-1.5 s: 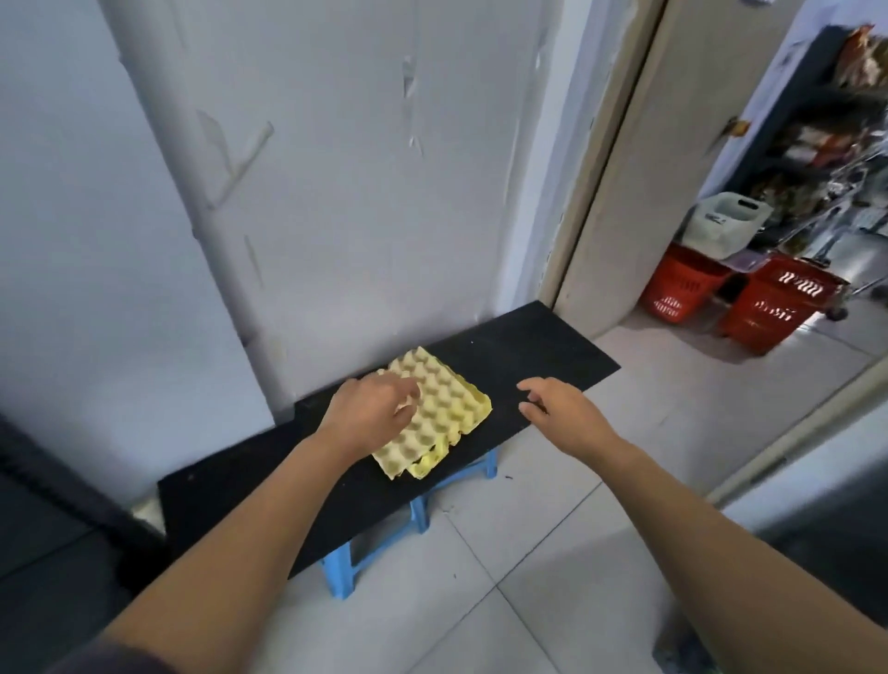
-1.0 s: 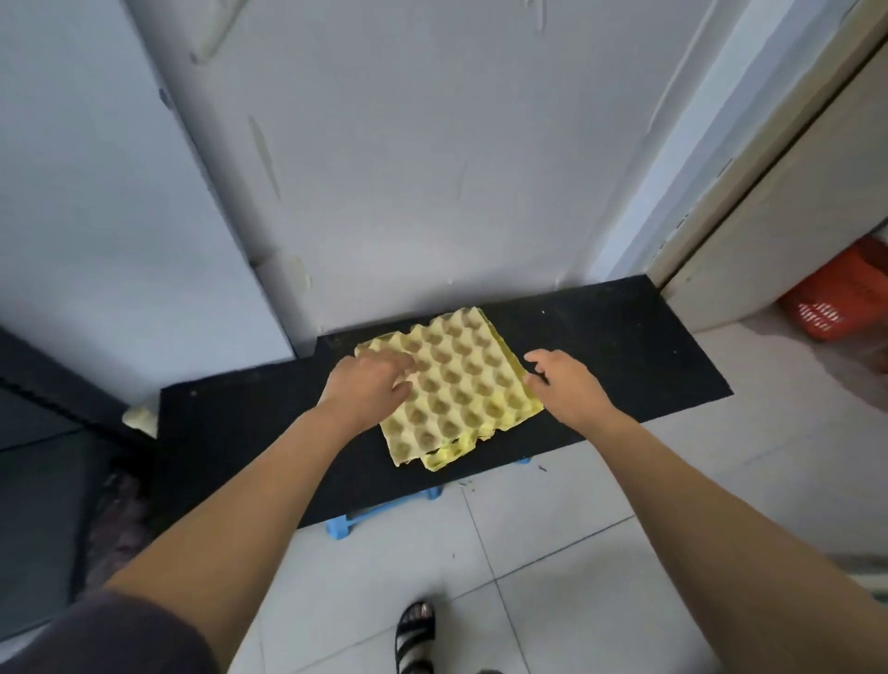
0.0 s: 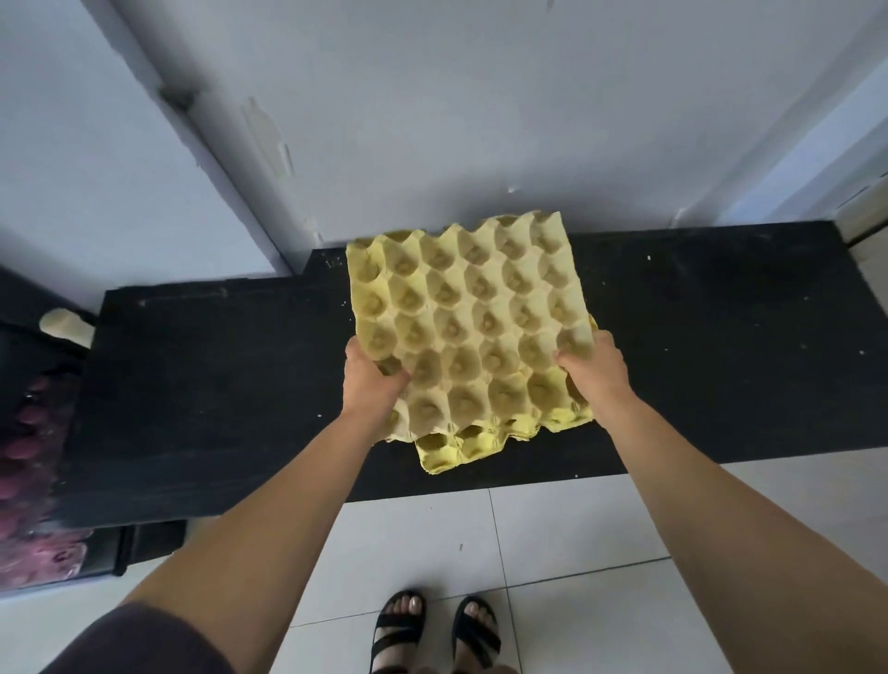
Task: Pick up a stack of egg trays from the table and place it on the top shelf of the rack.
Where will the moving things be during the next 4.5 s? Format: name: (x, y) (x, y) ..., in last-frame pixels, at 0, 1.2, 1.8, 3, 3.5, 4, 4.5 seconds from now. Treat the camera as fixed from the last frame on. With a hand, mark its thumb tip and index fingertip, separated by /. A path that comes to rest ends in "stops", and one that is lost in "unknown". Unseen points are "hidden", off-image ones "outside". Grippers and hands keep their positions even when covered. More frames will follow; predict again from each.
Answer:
left hand: (416, 364)/(374, 338) outside unknown
right hand: (557, 354)/(581, 343) outside unknown

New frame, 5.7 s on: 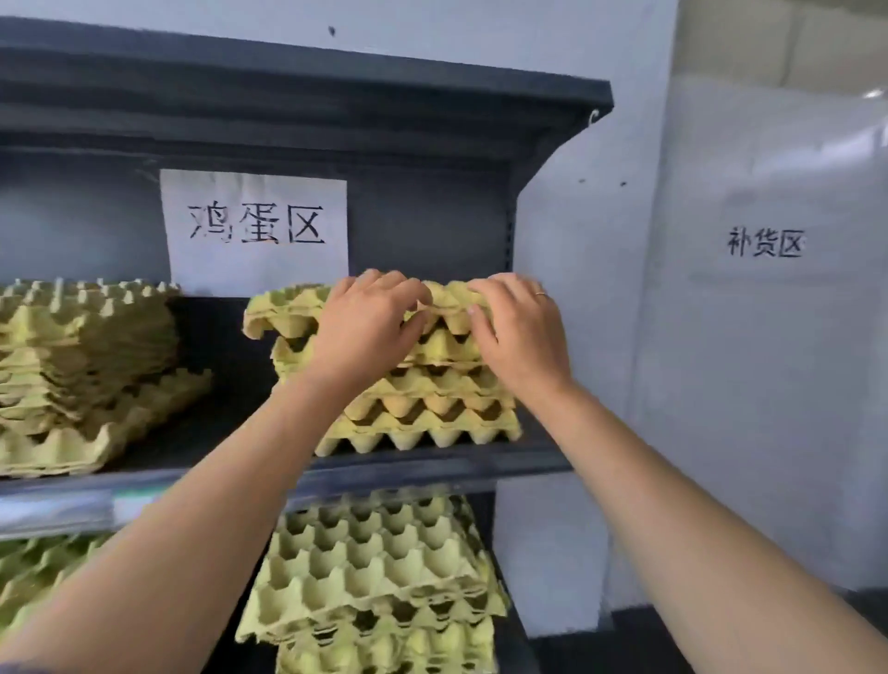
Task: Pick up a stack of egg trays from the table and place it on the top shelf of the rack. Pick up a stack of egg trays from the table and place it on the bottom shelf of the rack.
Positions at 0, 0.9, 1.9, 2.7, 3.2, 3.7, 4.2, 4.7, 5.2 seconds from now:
bright yellow egg tray stack: outside outside outside outside outside outside (737, 663) (736, 561) (749, 528)
left hand: (422, 312)/(419, 306) (802, 463)/(799, 459) (764, 615)/(751, 604) (740, 673)/(714, 666) (729, 664)/(708, 655) (727, 645)/(695, 633) (738, 598)/(699, 592) (732, 509)/(692, 490) (865, 555)/(831, 530)
right hand: (473, 303)/(470, 295) (856, 474)/(843, 462) (854, 632)/(846, 625) (813, 672)/(825, 670) (815, 670)/(826, 665) (810, 661)/(819, 654) (809, 613)/(816, 604) (832, 529)/(830, 509) outside

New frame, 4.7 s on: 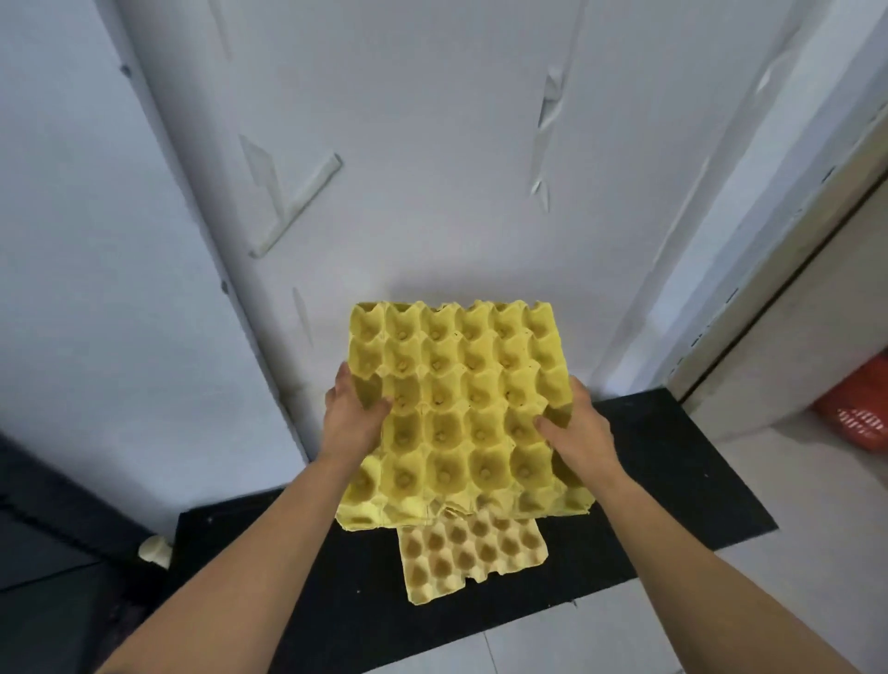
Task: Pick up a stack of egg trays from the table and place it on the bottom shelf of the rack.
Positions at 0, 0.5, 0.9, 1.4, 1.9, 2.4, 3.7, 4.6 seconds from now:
bright yellow egg tray stack: (459, 413) (420, 493) outside hidden hidden hidden hidden outside
left hand: (388, 392)/(343, 358) outside/(354, 571) outside unknown
right hand: (536, 416)/(556, 377) (543, 500)/(596, 422) outside/(433, 595) unknown

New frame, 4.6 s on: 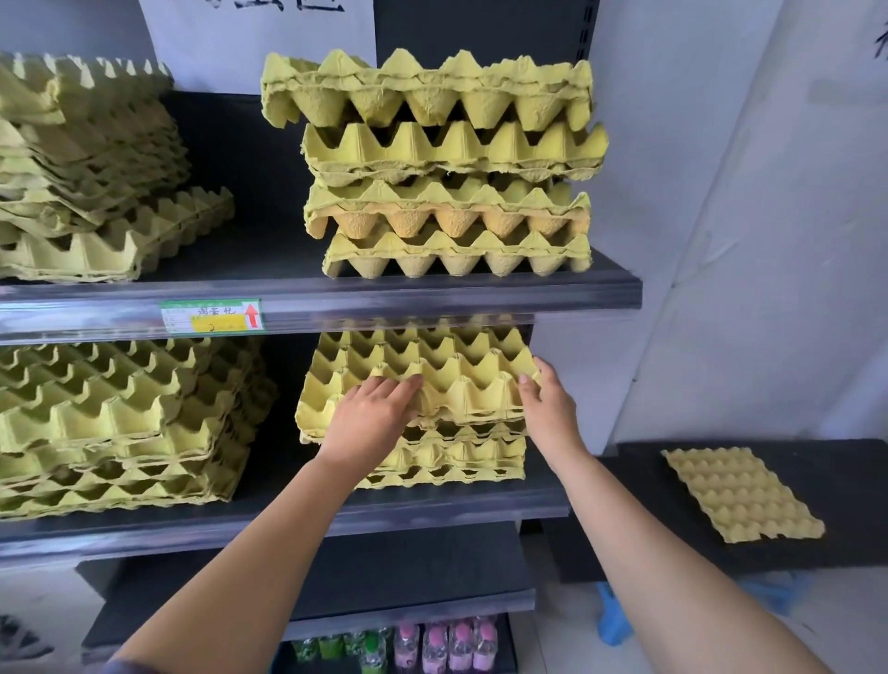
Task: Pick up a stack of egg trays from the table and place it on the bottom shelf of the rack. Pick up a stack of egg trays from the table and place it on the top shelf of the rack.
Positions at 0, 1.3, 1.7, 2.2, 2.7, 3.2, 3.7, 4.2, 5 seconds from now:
orange-tan egg tray stack: (741, 492) (741, 492) (741, 492) (741, 492) (740, 492) (777, 444) (862, 329) outside outside
left hand: (407, 419)/(412, 380) (862, 404)/(861, 401) (824, 403)/(822, 406) (775, 454)/(762, 446) (719, 505)/(692, 498) (752, 449)/(725, 440) (837, 327)/(799, 324) outside/(873, 277) outside
right hand: (523, 374)/(534, 354) outside outside (869, 472)/(861, 465) (792, 507)/(801, 502) (833, 467)/(838, 466) outside outside outside

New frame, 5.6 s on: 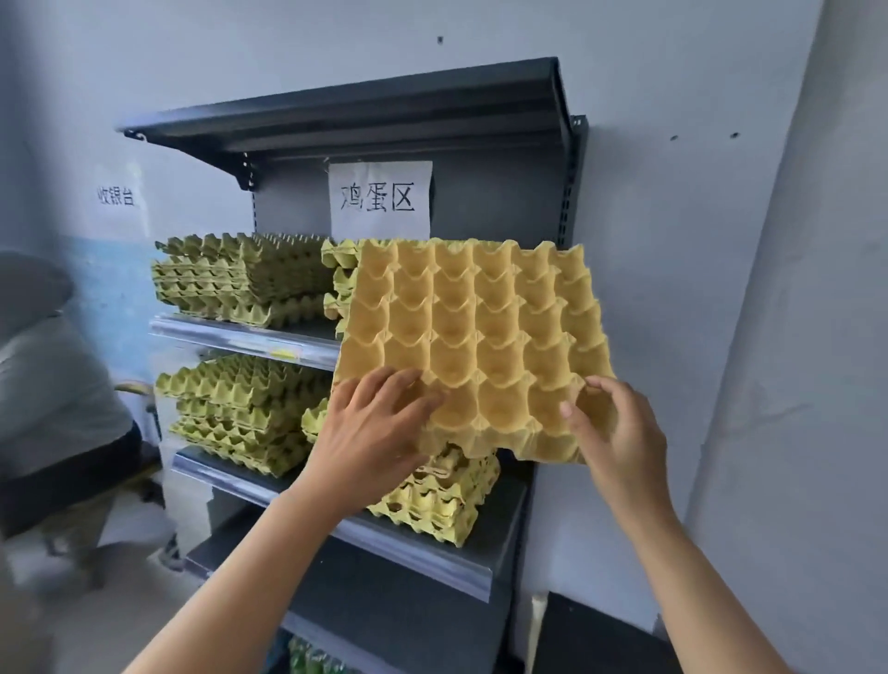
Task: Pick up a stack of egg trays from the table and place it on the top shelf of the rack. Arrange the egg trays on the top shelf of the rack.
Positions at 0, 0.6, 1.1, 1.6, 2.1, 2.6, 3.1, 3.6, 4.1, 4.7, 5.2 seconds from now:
orange-tan egg tray stack: (475, 345) (297, 296) (253, 246) (214, 224) (223, 211) (223, 232) (218, 235) (217, 236) (206, 221) (193, 240) (195, 245)
left hand: (425, 467)/(438, 395) (240, 388)/(258, 324) (203, 312)/(212, 273) (177, 269)/(180, 241) (191, 234)/(204, 217) (197, 243)/(211, 233) (199, 257)/(195, 227) (190, 257)/(187, 229) (167, 249)/(165, 231) (139, 239)/(158, 227) (141, 244)/(152, 243)
right hand: (562, 400)/(581, 377) (338, 350)/(357, 311) (267, 290)/(294, 280) (211, 257)/(243, 255) (232, 222)/(257, 225) (250, 230)/(265, 227) (222, 251)/(237, 223) (220, 252)/(225, 234) (227, 243)/(213, 229) (198, 252)/(205, 231) (203, 261)/(220, 229)

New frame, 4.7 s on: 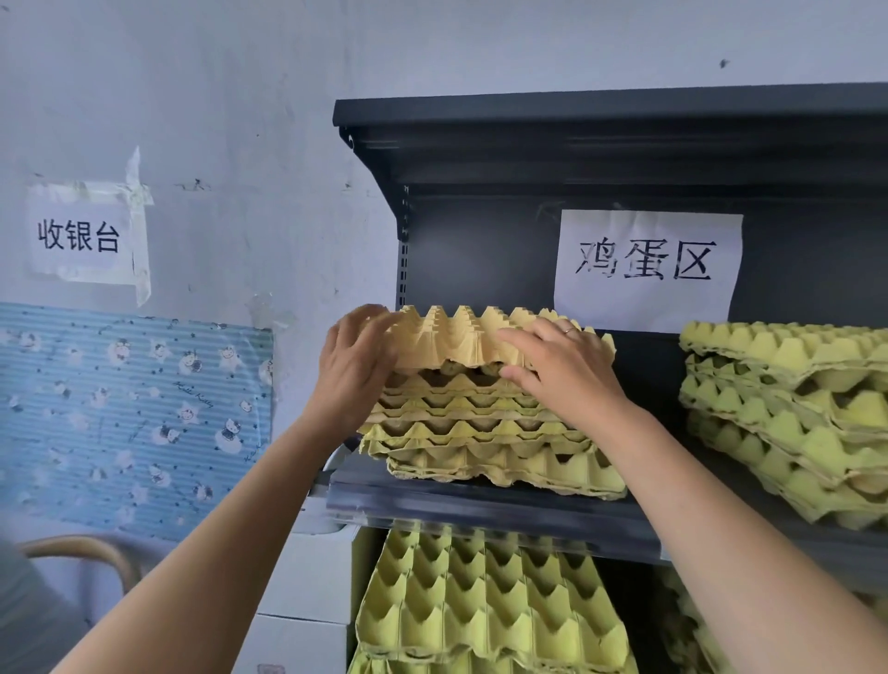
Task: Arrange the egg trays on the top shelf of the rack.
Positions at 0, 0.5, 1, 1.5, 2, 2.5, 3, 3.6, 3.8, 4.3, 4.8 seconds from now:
orange-tan egg tray stack: (472, 338) (456, 344) (471, 319) (486, 337) (497, 334) (511, 333) (512, 291) (486, 320) (478, 326) (473, 337) (477, 340)
left hand: (398, 343)/(399, 314) (347, 345)/(345, 338) (356, 325)/(357, 304) (384, 328)/(372, 306) (682, 376)/(639, 335) (594, 357)/(593, 332) (489, 353)/(523, 328) (423, 347)/(440, 332) (446, 357)/(438, 339) (444, 377)/(448, 335) (393, 335)/(395, 330)
right hand: (499, 362)/(495, 320) (514, 381)/(536, 317) (552, 368)/(565, 324) (548, 373)/(567, 335) (683, 335)/(662, 326) (647, 364)/(647, 327) (585, 342)/(585, 292) (510, 355)/(515, 335) (511, 357)/(509, 337) (496, 393)/(504, 340) (436, 391)/(459, 341)

